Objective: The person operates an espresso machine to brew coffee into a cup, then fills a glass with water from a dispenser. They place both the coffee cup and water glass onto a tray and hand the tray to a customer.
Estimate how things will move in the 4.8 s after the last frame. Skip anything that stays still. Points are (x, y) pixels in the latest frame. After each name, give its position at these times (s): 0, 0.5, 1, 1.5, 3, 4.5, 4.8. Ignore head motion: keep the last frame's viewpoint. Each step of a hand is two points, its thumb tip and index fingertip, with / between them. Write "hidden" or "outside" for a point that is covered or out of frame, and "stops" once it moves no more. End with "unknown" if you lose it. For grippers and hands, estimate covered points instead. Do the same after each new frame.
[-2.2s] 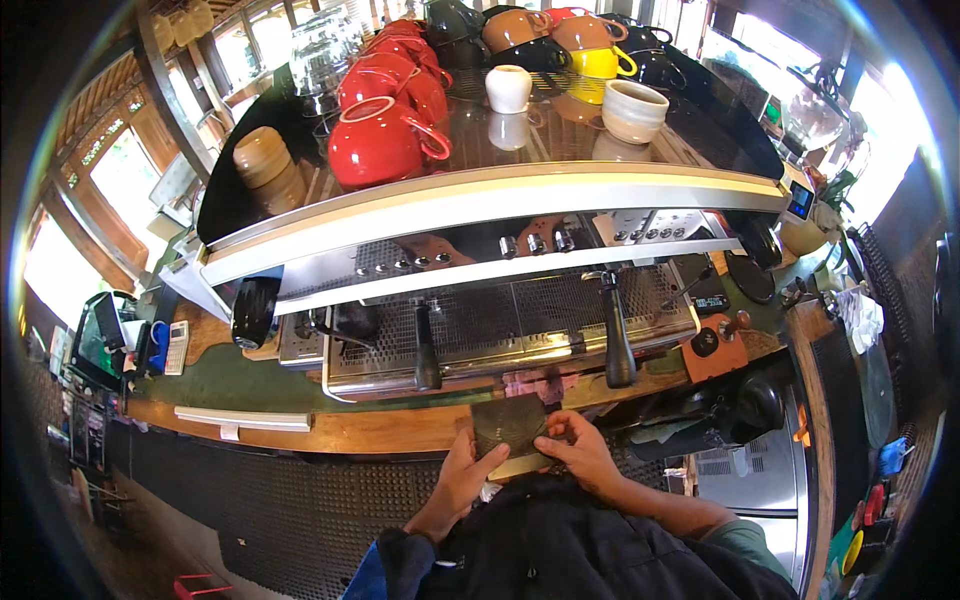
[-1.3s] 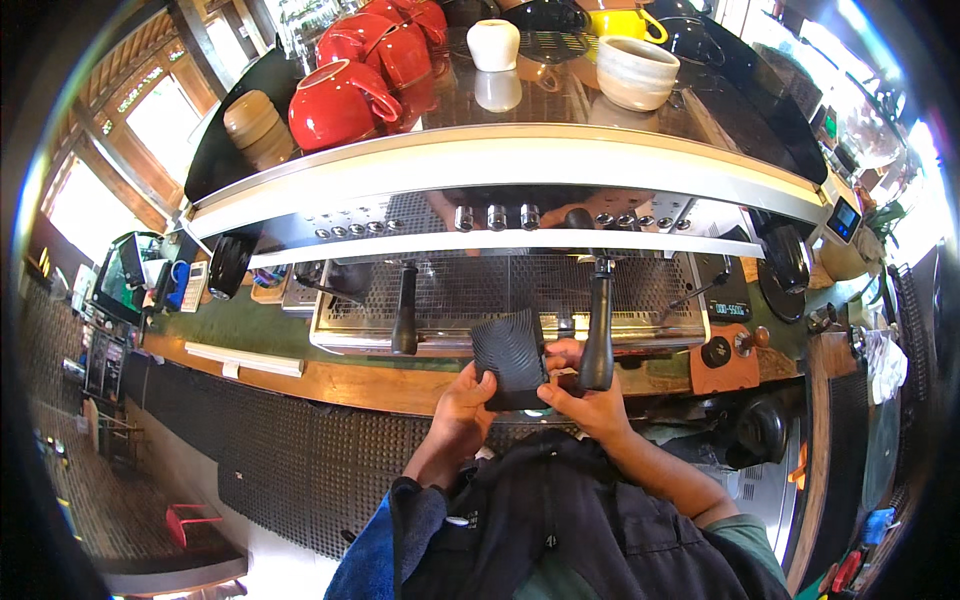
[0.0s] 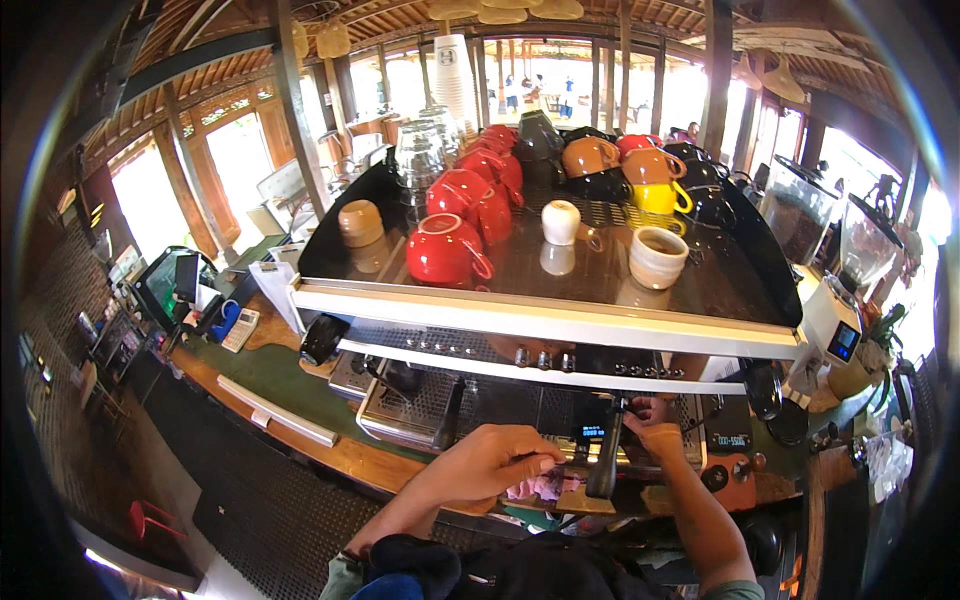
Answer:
small black espresso cup: hidden hidden (396, 157) (291, 117) hidden hidden hidden
left hand: (550, 465)/(557, 456) (371, 173)/(383, 157) (379, 156)/(393, 150) (256, 131)/(254, 120) (575, 398)/(579, 402) (537, 423)/(542, 414) (542, 428)/(549, 419)
right hand: (619, 414)/(635, 401) (613, 435)/(633, 388) (607, 453)/(621, 402) (598, 451)/(608, 400) (595, 422)/(618, 397) (608, 466)/(616, 438) (644, 449)/(652, 426)

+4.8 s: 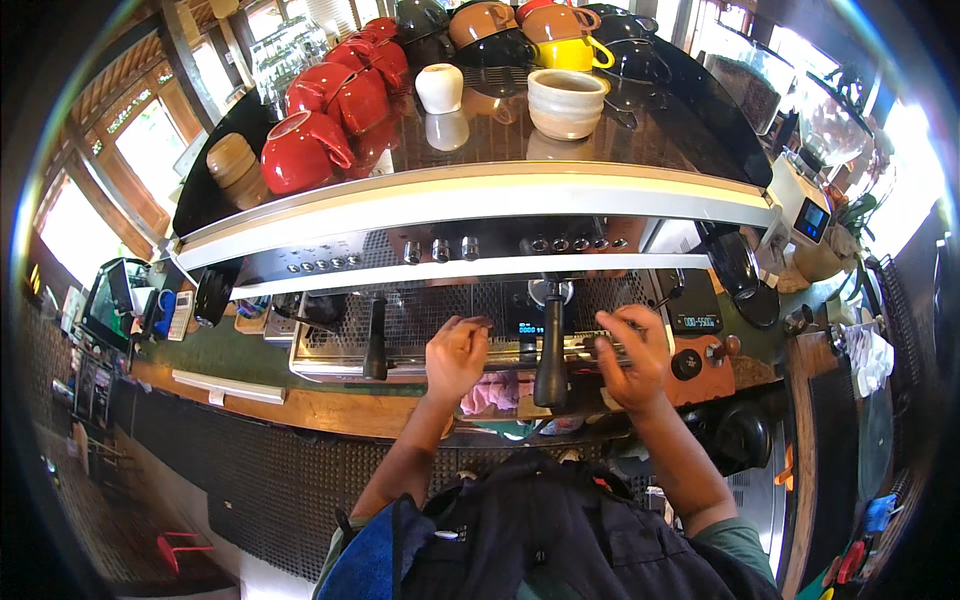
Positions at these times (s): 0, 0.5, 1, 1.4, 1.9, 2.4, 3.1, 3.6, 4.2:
left hand: (480, 331)/(487, 320) (501, 348)/(511, 326) (502, 350)/(514, 326) (504, 352)/(518, 325) (508, 354)/(520, 330) (500, 346)/(504, 313) stops
right hand: (599, 341)/(603, 313) (624, 256)/(641, 188) (624, 251)/(644, 189) (624, 253)/(643, 191) (624, 254)/(642, 196) (609, 320)/(611, 297) (569, 320)/(599, 278) (573, 318)/(588, 273) (549, 316)/(582, 278)

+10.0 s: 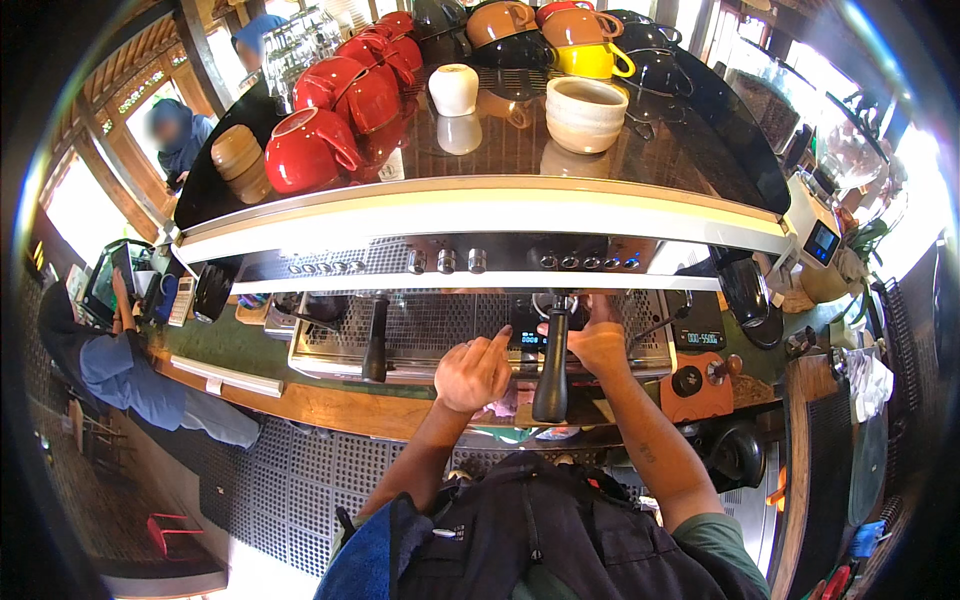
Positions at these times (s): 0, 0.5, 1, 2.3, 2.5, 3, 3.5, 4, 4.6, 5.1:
right hand: (538, 328)/(577, 284) (538, 331)/(576, 294) (601, 349)/(614, 335) (597, 365)/(598, 361) stops

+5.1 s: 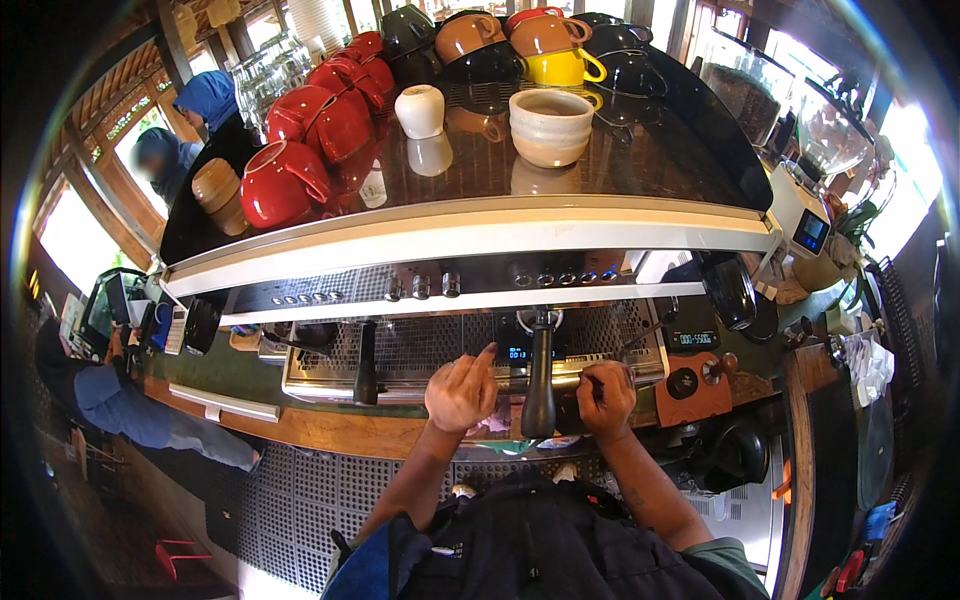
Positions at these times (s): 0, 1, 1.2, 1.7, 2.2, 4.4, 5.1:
right hand: (590, 377)/(590, 372) (588, 377)/(589, 372) (589, 378)/(589, 373) (587, 377)/(589, 372) (589, 377)/(590, 372) (624, 288)/(623, 183) (627, 277)/(621, 176)

